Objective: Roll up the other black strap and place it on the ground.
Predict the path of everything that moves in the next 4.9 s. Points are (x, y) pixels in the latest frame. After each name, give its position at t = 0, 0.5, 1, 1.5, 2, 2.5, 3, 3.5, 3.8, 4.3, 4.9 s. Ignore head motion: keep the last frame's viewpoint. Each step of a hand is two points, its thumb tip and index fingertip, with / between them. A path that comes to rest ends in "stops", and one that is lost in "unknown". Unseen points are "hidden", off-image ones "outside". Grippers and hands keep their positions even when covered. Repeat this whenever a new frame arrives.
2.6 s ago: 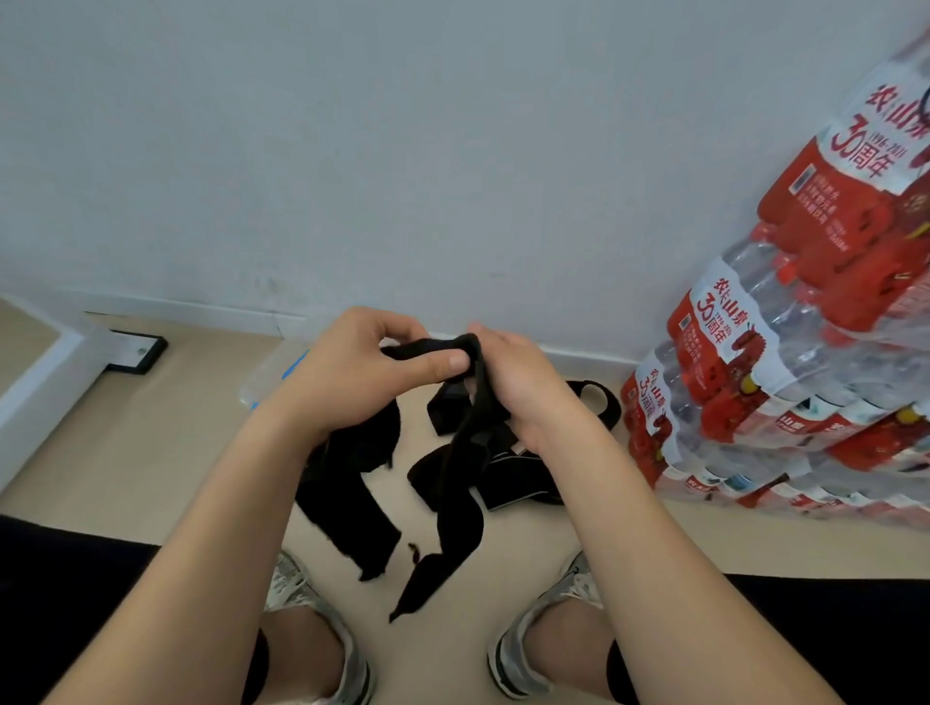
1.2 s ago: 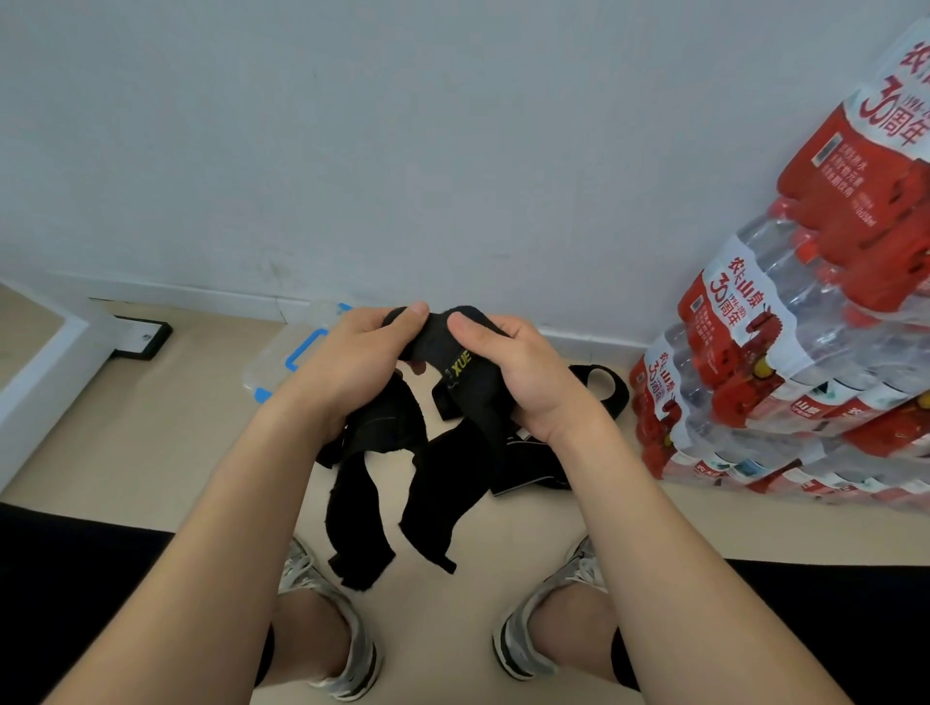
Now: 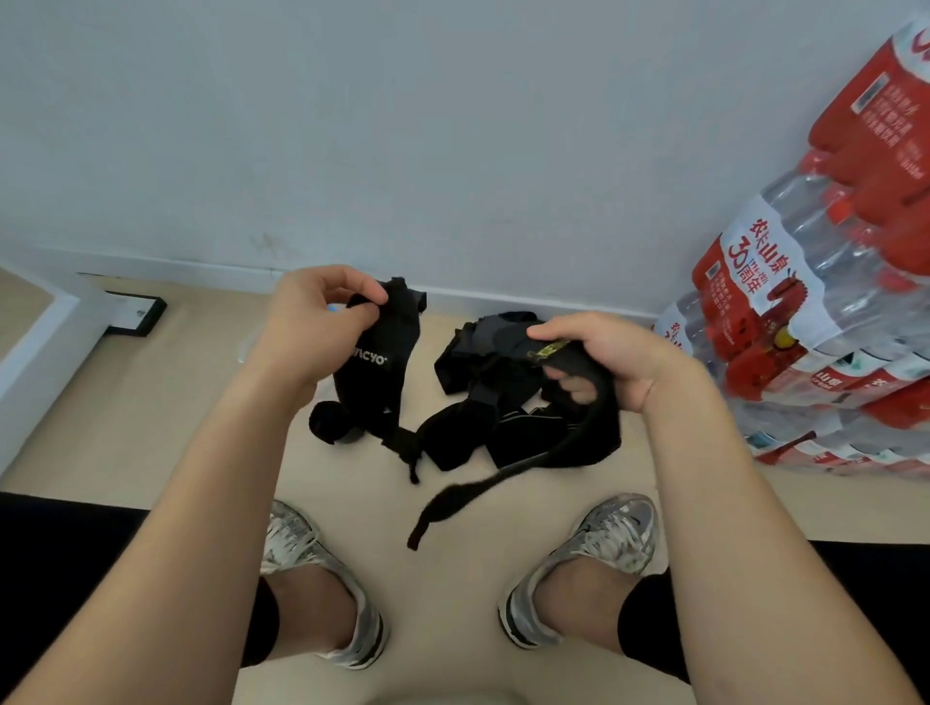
black wrist strap with yellow logo: (574, 400) (550, 468) (549, 511) (535, 507) (539, 461) (542, 469) (596, 467) (586, 430) (584, 430) (561, 433) (502, 427)
black wrist strap with yellow logo: (458, 429) (458, 429) (484, 406) (472, 416) (546, 339) (519, 299) (460, 282) (452, 330) (454, 347) (467, 306) (409, 376)
black strap with white logo: (378, 363) (482, 307) (344, 424) stops
black strap with white stripes: (535, 439) (535, 439) (535, 439) (535, 439) (535, 439) (525, 421) (556, 402) (546, 439) (543, 431) (521, 428) (550, 446)
left hand: (368, 313)/(384, 306) (452, 291)/(467, 246) (480, 433)/(470, 435) (459, 455)/(432, 432) (528, 349)/(554, 330) (486, 288)/(489, 247) (416, 244)/(403, 220) (396, 310)/(422, 283) (407, 322)/(434, 298) (419, 286)/(424, 269) (408, 294)/(444, 296)
right hand: (531, 332)/(540, 351) (541, 438)/(539, 448) (547, 468)/(546, 483) (526, 463)/(523, 478) (532, 389)/(549, 363) (525, 393)/(532, 394) (603, 373)/(622, 358) (551, 389)/(548, 379) (584, 401)/(564, 330) (490, 386)/(471, 342) (471, 300)/(477, 347)

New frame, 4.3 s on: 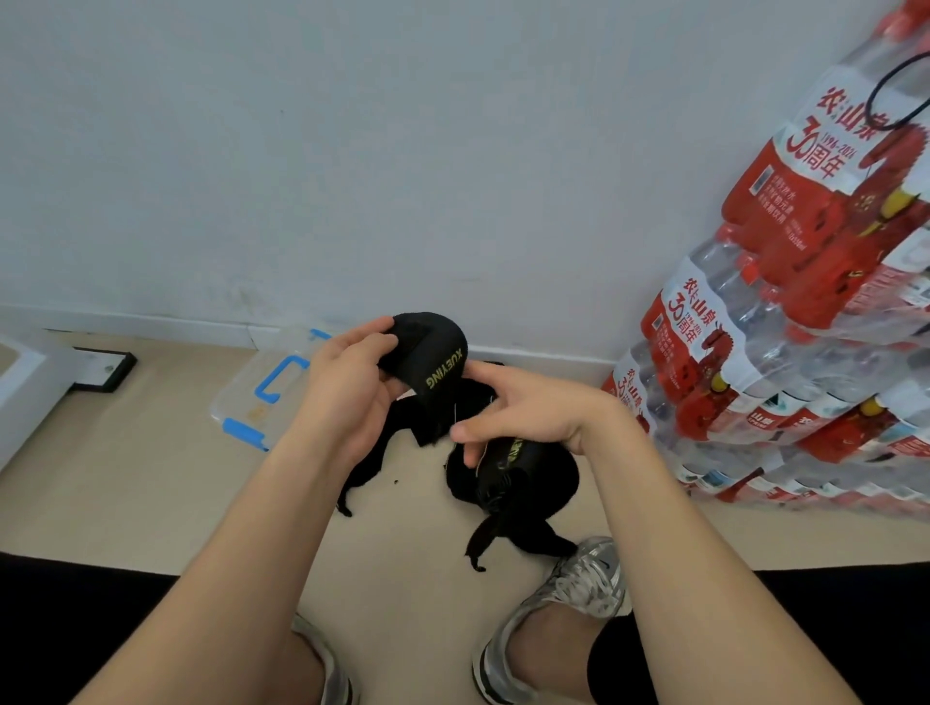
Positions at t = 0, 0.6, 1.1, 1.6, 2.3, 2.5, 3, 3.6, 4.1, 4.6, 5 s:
black wrist strap with yellow logo: (520, 477) (462, 473) (489, 454) (468, 375) (446, 433) (420, 441) (421, 382) (430, 383) (459, 295) (481, 254) (477, 246)
black wrist strap with yellow logo: (427, 363) (375, 431) (392, 416) (367, 421) (381, 391) (376, 376) (371, 398) (363, 388) (364, 368) (401, 381) (421, 353)
left hand: (387, 343)/(392, 327) (376, 351)/(409, 352) (406, 345)/(406, 376) (404, 335)/(390, 367) (419, 303)/(427, 344) (393, 296)/(406, 332) (387, 322)/(397, 363) (362, 301)/(385, 333) (351, 269)/(371, 322) (409, 292)/(412, 316) (410, 293)/(406, 317)
right hand: (453, 434)/(436, 393) (432, 356)/(438, 399) (427, 331)/(427, 368) (468, 311)/(479, 270) (459, 319)/(448, 345) (421, 449)/(398, 419) (382, 416)/(415, 415) (413, 404)/(409, 419) (426, 315)/(439, 264) (477, 286)/(448, 248) (482, 276)/(453, 250)

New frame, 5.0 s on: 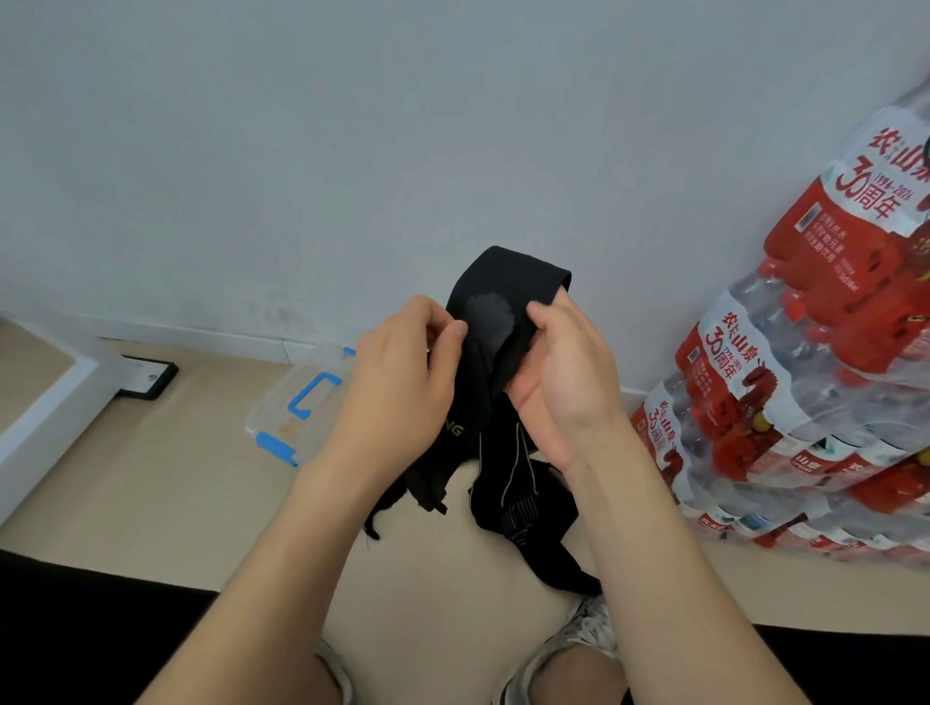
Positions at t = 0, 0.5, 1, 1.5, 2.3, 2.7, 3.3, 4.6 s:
black wrist strap with yellow logo: (520, 279) (496, 301) (502, 489) (434, 474) (396, 629) (410, 601) (413, 588) (399, 528)
black wrist strap with yellow logo: (465, 385) (450, 485) (480, 406) (554, 434) (479, 432) (445, 396) (433, 441) (416, 311)
left hand: (453, 324)/(448, 347) (457, 324)/(436, 297) (455, 382)/(504, 340) (440, 374)/(454, 384) (426, 581)/(414, 565) (411, 546)/(405, 539) (401, 526)/(392, 515) (418, 182)/(426, 223)
right hand: (524, 309)/(496, 282) (486, 307)/(482, 337) (507, 343)/(469, 358) (520, 353)/(503, 382) (479, 400)/(482, 402) (443, 384)/(437, 361) (437, 381)/(455, 363) (446, 210)/(451, 204)

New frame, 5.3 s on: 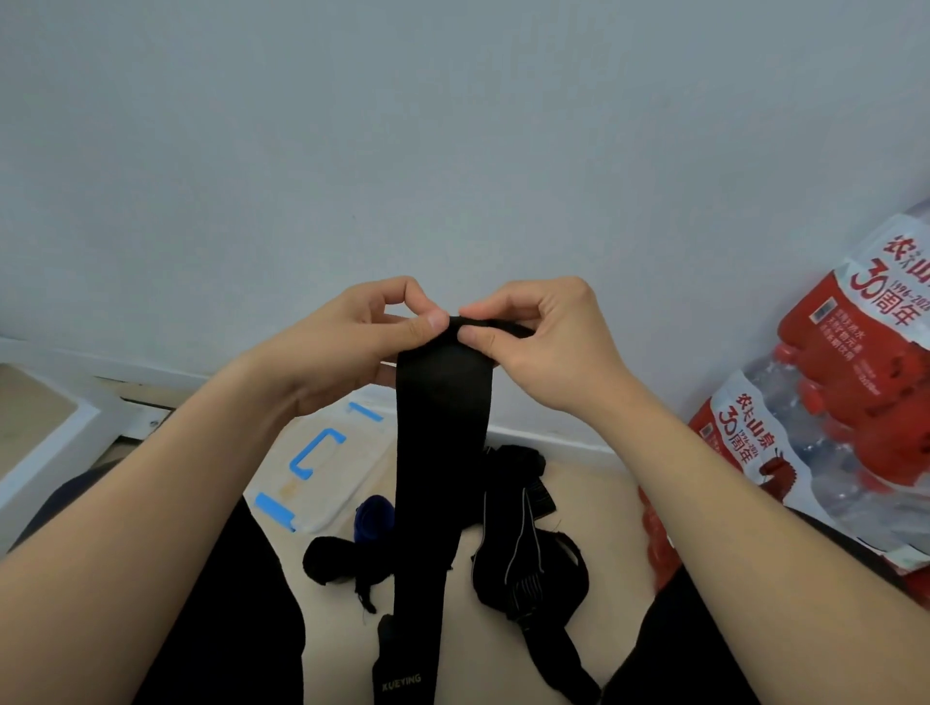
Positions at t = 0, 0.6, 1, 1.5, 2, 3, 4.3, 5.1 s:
black wrist strap with yellow logo: (416, 625) (428, 615) (437, 630) (438, 633) (443, 623) (467, 564) (449, 548) (458, 469)
black wrist strap with yellow logo: (442, 407) (452, 396) (468, 407) (458, 420) (454, 418) (453, 390) (460, 369) (456, 343)
left hand: (444, 321)/(431, 334) (449, 330)/(468, 322) (460, 328)/(477, 320) (454, 372)/(468, 348) (454, 370)/(474, 358) (449, 307)/(462, 319) (448, 281)/(464, 294) (447, 306)/(458, 286)
right hand: (467, 336)/(464, 320) (490, 335)/(481, 323) (489, 348)/(493, 322) (481, 343)/(472, 370) (475, 361)/(486, 350) (486, 326)/(488, 298) (480, 298)/(472, 288) (488, 286)/(477, 305)

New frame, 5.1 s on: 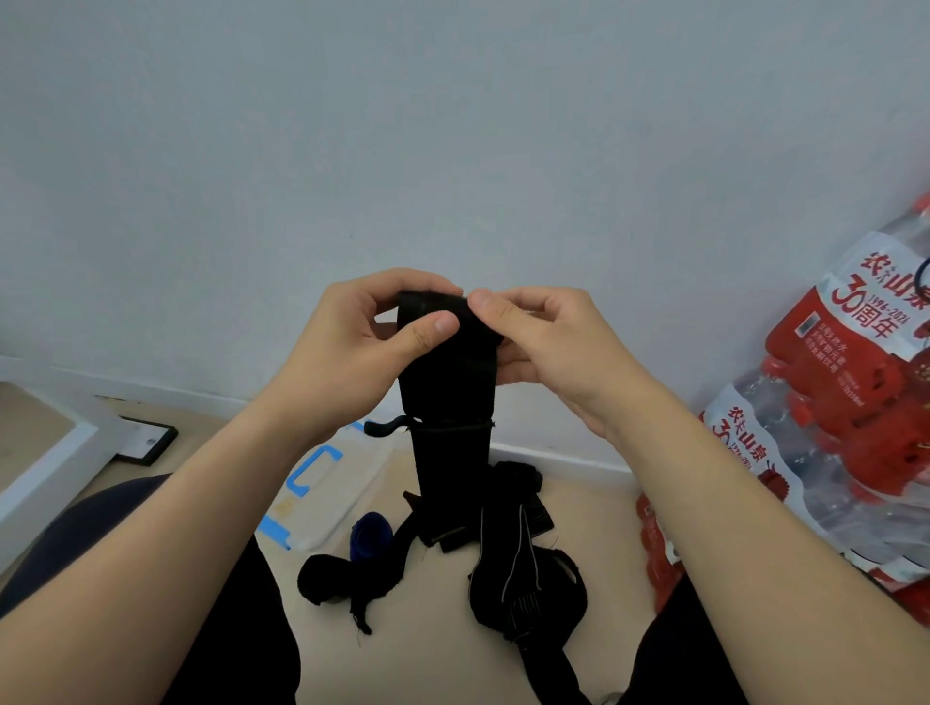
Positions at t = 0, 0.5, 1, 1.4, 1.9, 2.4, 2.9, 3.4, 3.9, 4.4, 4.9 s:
black wrist strap with yellow logo: (450, 480) (439, 483) (464, 436) (447, 438) (452, 440) (454, 442) (450, 421) (454, 414) (455, 406) (426, 361) (417, 376)
black wrist strap with yellow logo: (448, 356) (447, 345) (443, 324) (445, 317) (447, 329) (456, 323) (441, 333) (441, 310) hidden hidden hidden
left hand: (439, 321)/(450, 302) (445, 338)/(449, 300) (452, 328)/(459, 313) (453, 331)/(454, 300) (439, 366)/(467, 308) (443, 328)/(471, 339) (447, 318)/(458, 328) (456, 329)/(453, 312) (433, 297)/(446, 303) (422, 296)/(408, 287) (420, 315)/(403, 274)
right hand: (479, 302)/(468, 320) (482, 309)/(483, 307) (469, 324)/(479, 303) (455, 354)/(464, 306) (460, 318)/(459, 315) (450, 357)/(467, 312) (464, 337)/(464, 316) (471, 305)/(469, 315) (459, 313)/(457, 287) (412, 398)/(441, 398) (459, 390)/(454, 404)

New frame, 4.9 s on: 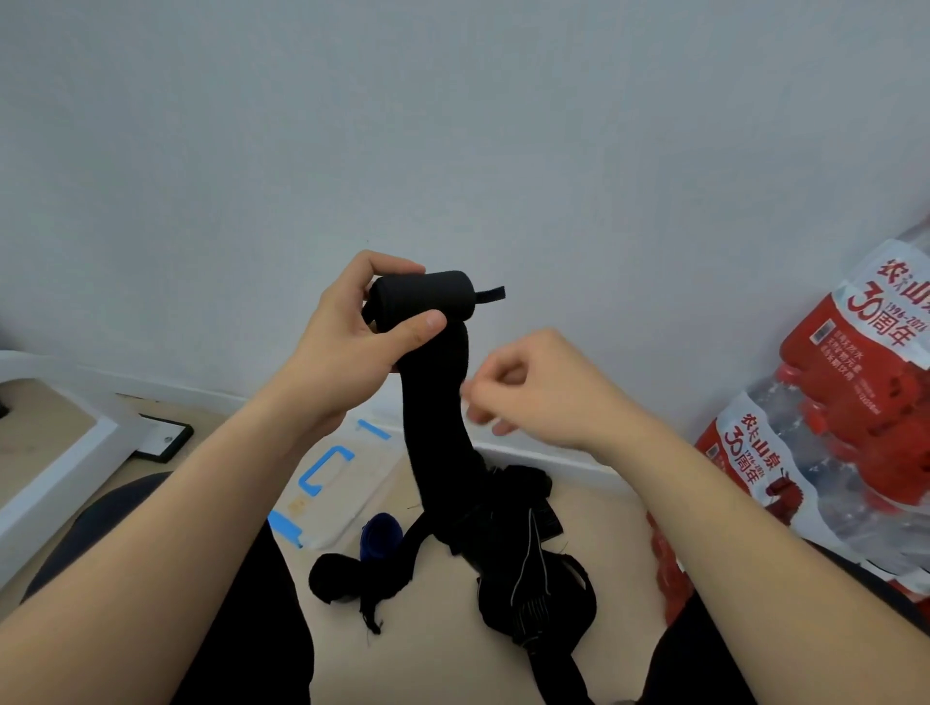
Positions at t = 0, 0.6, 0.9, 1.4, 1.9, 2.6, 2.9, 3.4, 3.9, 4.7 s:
black wrist strap with yellow logo: (433, 378) (473, 417) (492, 398) (451, 416) (467, 389) (462, 360) (445, 368) (434, 344) (470, 322) (471, 373)
left hand: (437, 318)/(421, 278) (447, 327)/(456, 289) (427, 383)/(482, 329) (455, 440)/(464, 410) (453, 397)/(469, 336) (433, 315)/(464, 332) (451, 319)/(455, 329) (430, 302)/(432, 280) (467, 297)/(467, 332) (468, 353)/(477, 317)
right hand: (474, 392)/(468, 406) (473, 332)/(497, 312) (490, 350)/(494, 329) (464, 434)/(457, 395) (464, 379)/(470, 315) (446, 384)/(469, 320) (438, 366)/(464, 346) (472, 365)/(456, 357) (476, 325)/(489, 347) (485, 320)/(480, 362)

